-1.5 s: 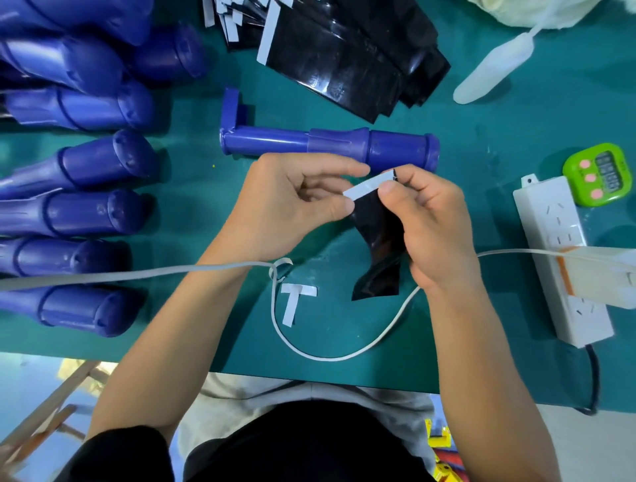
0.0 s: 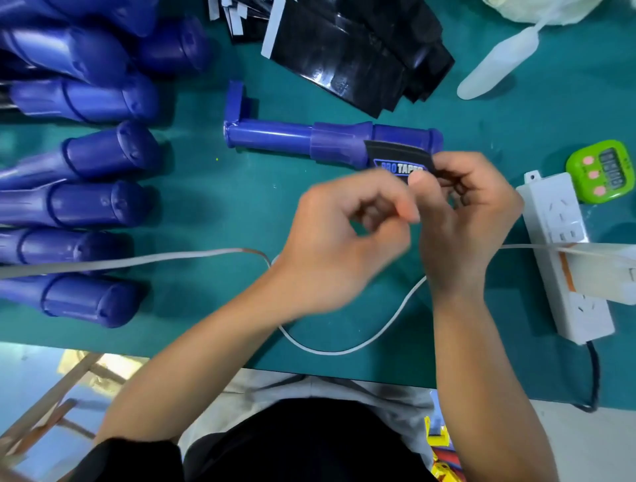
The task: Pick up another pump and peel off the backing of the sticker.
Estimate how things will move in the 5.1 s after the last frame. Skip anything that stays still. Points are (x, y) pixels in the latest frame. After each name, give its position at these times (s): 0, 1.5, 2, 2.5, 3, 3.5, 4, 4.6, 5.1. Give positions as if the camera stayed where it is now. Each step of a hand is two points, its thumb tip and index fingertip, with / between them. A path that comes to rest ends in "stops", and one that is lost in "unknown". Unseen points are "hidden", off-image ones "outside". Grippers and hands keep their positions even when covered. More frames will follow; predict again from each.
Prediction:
black sticker: (399, 161) (393, 237) (370, 236) (373, 249) (363, 254) (353, 253) (345, 253) (341, 248) (340, 253)
white backing strip: hidden (378, 184) (361, 172) (373, 188) (340, 191) (363, 194) (337, 184) (361, 189) (359, 189)
left hand: (393, 232)/(412, 231) (365, 183)/(346, 197) (351, 172)/(349, 170) (361, 182)/(359, 186) (350, 193)/(344, 197) (337, 179)/(344, 192) (336, 189)/(335, 204) (338, 191)/(347, 190) (338, 182)/(342, 196)
right hand: (418, 171)/(426, 161) (384, 170)/(361, 201) (367, 193)/(356, 187) (377, 194)/(393, 223) (370, 192)/(388, 228) (368, 193)/(368, 225) (366, 197)/(370, 228) (368, 191)/(379, 222) (363, 200)/(368, 228)

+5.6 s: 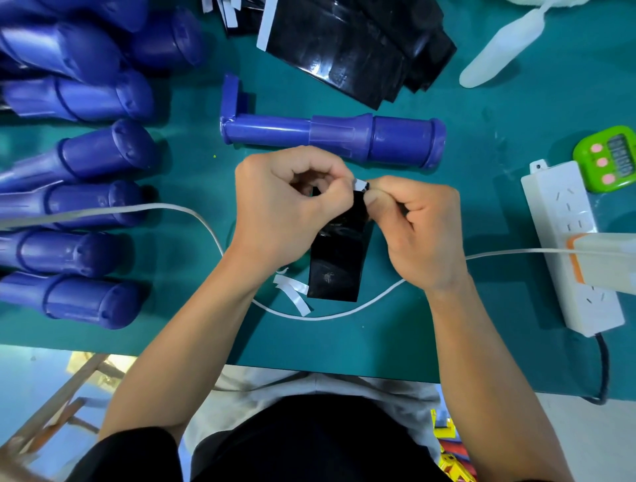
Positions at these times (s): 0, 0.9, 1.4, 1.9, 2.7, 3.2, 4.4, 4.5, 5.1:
blue plastic pump: (333, 136) (333, 136) (333, 136) (333, 136) (333, 136) (333, 136) (333, 136) (333, 136) (320, 144)
black sticker: (340, 245) (342, 245) (344, 244) (347, 242) (345, 242) (380, 202) (344, 245) stops
white backing strip: (359, 185) hidden hidden (362, 178) (351, 179) (270, 154) hidden hidden (308, 206)
translucent glue bottle: (503, 49) (503, 49) (503, 49) (503, 49) (503, 49) (503, 49) (503, 49) (503, 49) (512, 69)
left hand: (341, 183)/(350, 181) (363, 180)/(360, 178) (353, 176)/(354, 182) (350, 179)/(356, 180) (345, 186)/(349, 188) (251, 155)/(255, 157) (347, 170)/(320, 168) (338, 163)/(332, 134) (332, 171)/(332, 128)
right hand: (370, 188)/(377, 220) (371, 186)/(356, 193) (373, 187)/(361, 197) (376, 182)/(366, 199) (374, 183)/(365, 206) (420, 165)/(442, 191) (513, 143)/(508, 112) (532, 126)/(575, 72) (481, 76)/(524, 40)

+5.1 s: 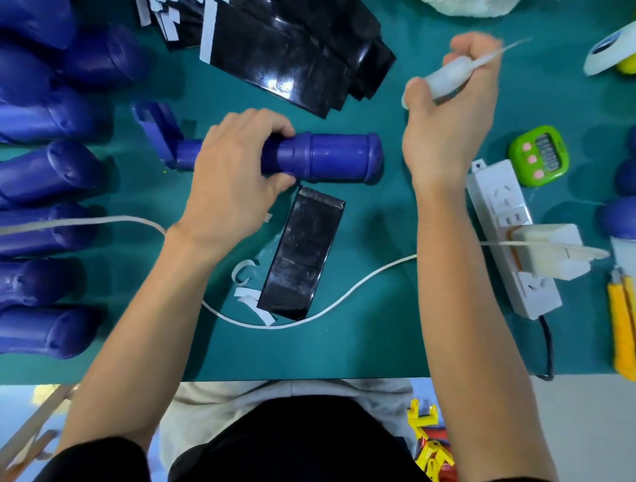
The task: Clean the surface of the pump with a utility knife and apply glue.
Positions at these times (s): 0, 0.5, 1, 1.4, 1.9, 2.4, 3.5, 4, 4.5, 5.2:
blue plastic pump: (272, 156) (266, 155) (258, 150) (259, 158) (262, 160) (260, 163) (260, 156) (232, 130) (328, 202) (258, 233)
translucent glue bottle: (441, 80) (436, 138) (410, 140) (416, 125) (413, 131) (414, 148) (416, 156) stops
yellow utility knife: (623, 326) (623, 326) hidden hidden hidden hidden hidden (617, 306) (484, 347) (348, 150)
left hand: (287, 182)/(283, 139) (302, 177)/(290, 127) (301, 170)/(283, 127) (302, 177)/(290, 130) (304, 177)/(291, 132) (282, 178)/(281, 140) (278, 173)/(271, 133) (166, 99)/(159, 67) (327, 171)/(344, 186) (283, 225)/(263, 199)
right hand: (418, 86)/(453, 52) (422, 106)/(432, 84) (389, 148)/(422, 113) (408, 125)/(415, 86) (394, 148)/(422, 122) (404, 163)/(425, 131) (344, 190)/(334, 197) (610, 325)/outside (461, 380)/(457, 325) (333, 173)/(335, 139)

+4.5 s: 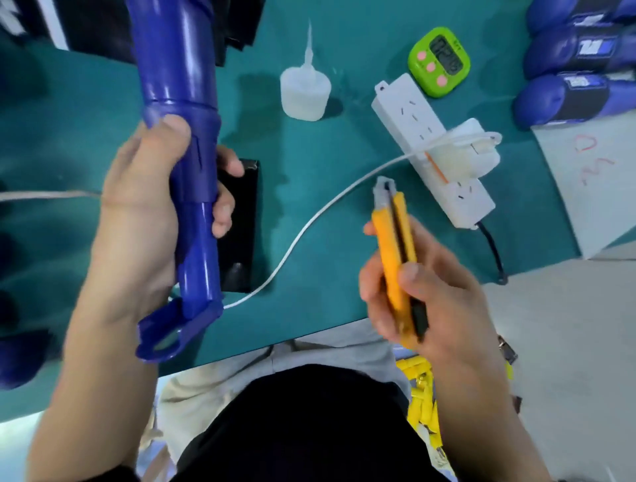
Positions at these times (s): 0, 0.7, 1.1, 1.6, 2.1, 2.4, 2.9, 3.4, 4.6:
blue plastic pump: (191, 154) (153, 212) (158, 218) (144, 219) (142, 229) (143, 233) (141, 226) (144, 127) (140, 124)
translucent glue bottle: (305, 92) (305, 92) (305, 92) (305, 92) (305, 92) (305, 92) (305, 92) (305, 92) (261, 128)
yellow utility knife: (397, 256) (180, 93) (177, 135) (179, 131) (187, 132) (182, 132) (320, 80) (336, 33) (189, 22)
left hand: (177, 121)/(213, 135) (186, 199)/(154, 177) (191, 208)/(163, 169) (182, 211)/(162, 168) (183, 223)/(166, 195) (184, 225)/(164, 203) (186, 216)/(167, 193) (180, 160)/(158, 121) (180, 118)/(144, 81)
right hand: (374, 292)/(367, 244) (206, 127)/(200, 92) (217, 148)/(207, 104) (225, 145)/(214, 103) (233, 149)/(221, 107) (235, 149)/(221, 108) (344, 65)/(330, 46) (341, 93)/(383, 12) (258, 141)/(262, 98)

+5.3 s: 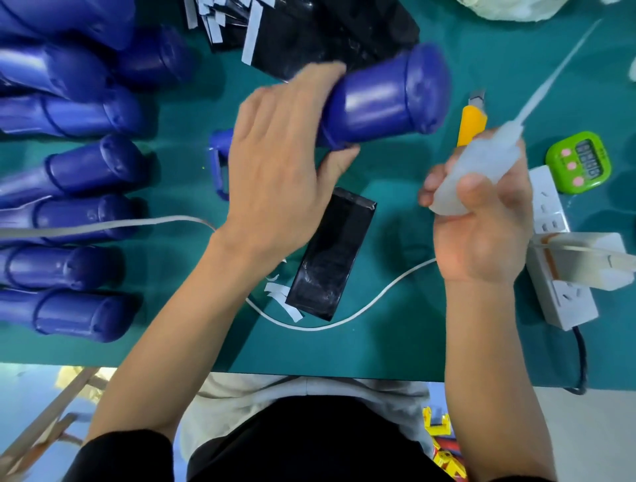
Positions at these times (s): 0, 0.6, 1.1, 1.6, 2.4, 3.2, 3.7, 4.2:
blue plastic pump: (323, 117) (316, 125) (349, 133) (343, 154) (351, 133) (356, 137) (351, 130) (335, 132)
translucent glue bottle: (477, 171) (488, 169) (449, 167) (451, 134) (411, 82) (447, 90) (442, 91) (388, 103)
left hand: (347, 142)/(322, 76) (299, 133)/(282, 116) (290, 170)/(300, 182) (274, 173)/(267, 131) (283, 144)/(279, 141) (296, 189)/(273, 126) (310, 185)/(291, 144) (297, 175)/(276, 130)
right hand: (454, 174)/(467, 146) (472, 161)/(476, 141) (437, 169)/(435, 150) (441, 143)/(427, 134) (385, 86)/(369, 89) (407, 92)/(398, 77) (393, 101)/(385, 87) (342, 106)/(330, 115)

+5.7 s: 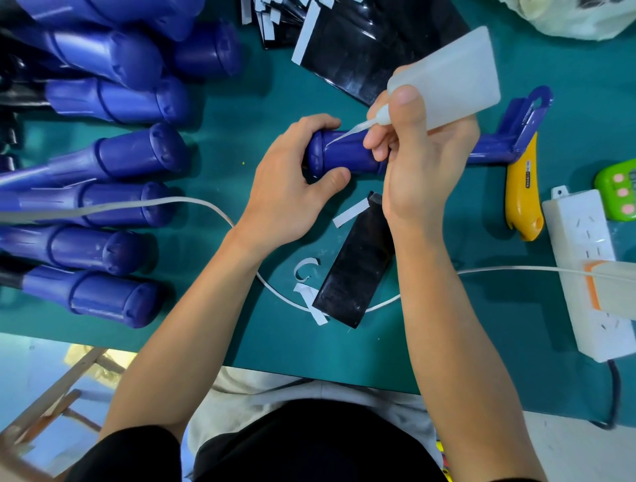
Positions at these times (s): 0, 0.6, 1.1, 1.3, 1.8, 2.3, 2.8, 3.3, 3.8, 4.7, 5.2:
blue plastic pump: (383, 153) (382, 154) (383, 153) (383, 154) (384, 154) (389, 153) (392, 153) (396, 153) (400, 152) (406, 152) (391, 154)
translucent glue bottle: (444, 82) (443, 82) (443, 82) (443, 81) (445, 83) (456, 84) (464, 85) (477, 87) (493, 91) (519, 93) (465, 98)
right hand: (398, 83)/(383, 104) (396, 83)/(383, 103) (397, 87)/(380, 113) (397, 87)/(380, 114) (398, 90)/(380, 116) (407, 89)/(394, 109) (416, 90)/(402, 110) (428, 91)/(415, 113) (444, 92)/(425, 122) (463, 94)/(443, 116) (414, 100)/(402, 128)

